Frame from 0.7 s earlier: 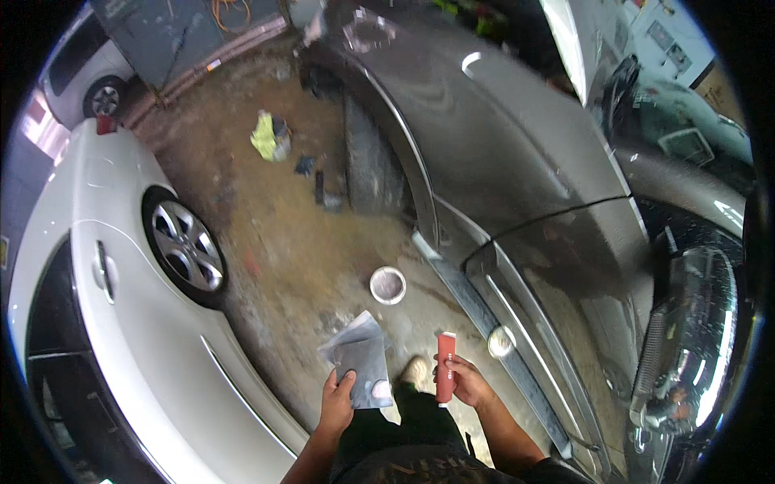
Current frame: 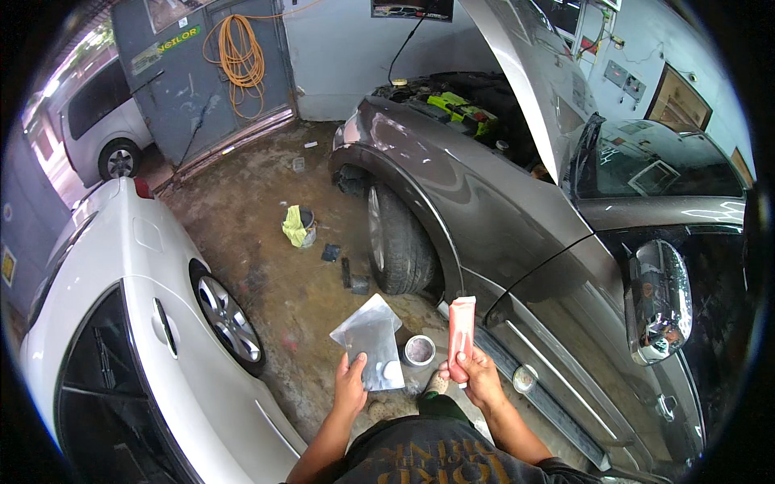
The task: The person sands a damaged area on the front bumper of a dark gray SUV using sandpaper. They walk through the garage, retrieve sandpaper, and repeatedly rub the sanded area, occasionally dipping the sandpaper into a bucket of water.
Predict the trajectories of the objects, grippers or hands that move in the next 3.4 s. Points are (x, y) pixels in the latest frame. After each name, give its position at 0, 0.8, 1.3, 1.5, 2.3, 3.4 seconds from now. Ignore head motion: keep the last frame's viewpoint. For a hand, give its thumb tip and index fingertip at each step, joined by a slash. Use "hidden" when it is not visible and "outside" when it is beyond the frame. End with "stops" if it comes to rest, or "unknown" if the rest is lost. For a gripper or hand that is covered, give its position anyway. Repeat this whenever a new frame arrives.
metal putty spreaders: (371, 342) (362, 334) (373, 341) (384, 348) (401, 342) (401, 338)
red hardener tube: (461, 339) (467, 346) (469, 370) (466, 378) (456, 384) (438, 364)
left hand: (362, 357)/(363, 345) (351, 349)/(353, 337) (361, 354)/(364, 342) (373, 361)/(377, 349) (391, 361)/(396, 353) (396, 368)/(395, 353)
right hand: (461, 356)/(452, 353) (470, 342)/(468, 335) (485, 340)/(469, 338) (476, 345)/(459, 349) (439, 373)/(437, 369) (428, 371)/(428, 369)

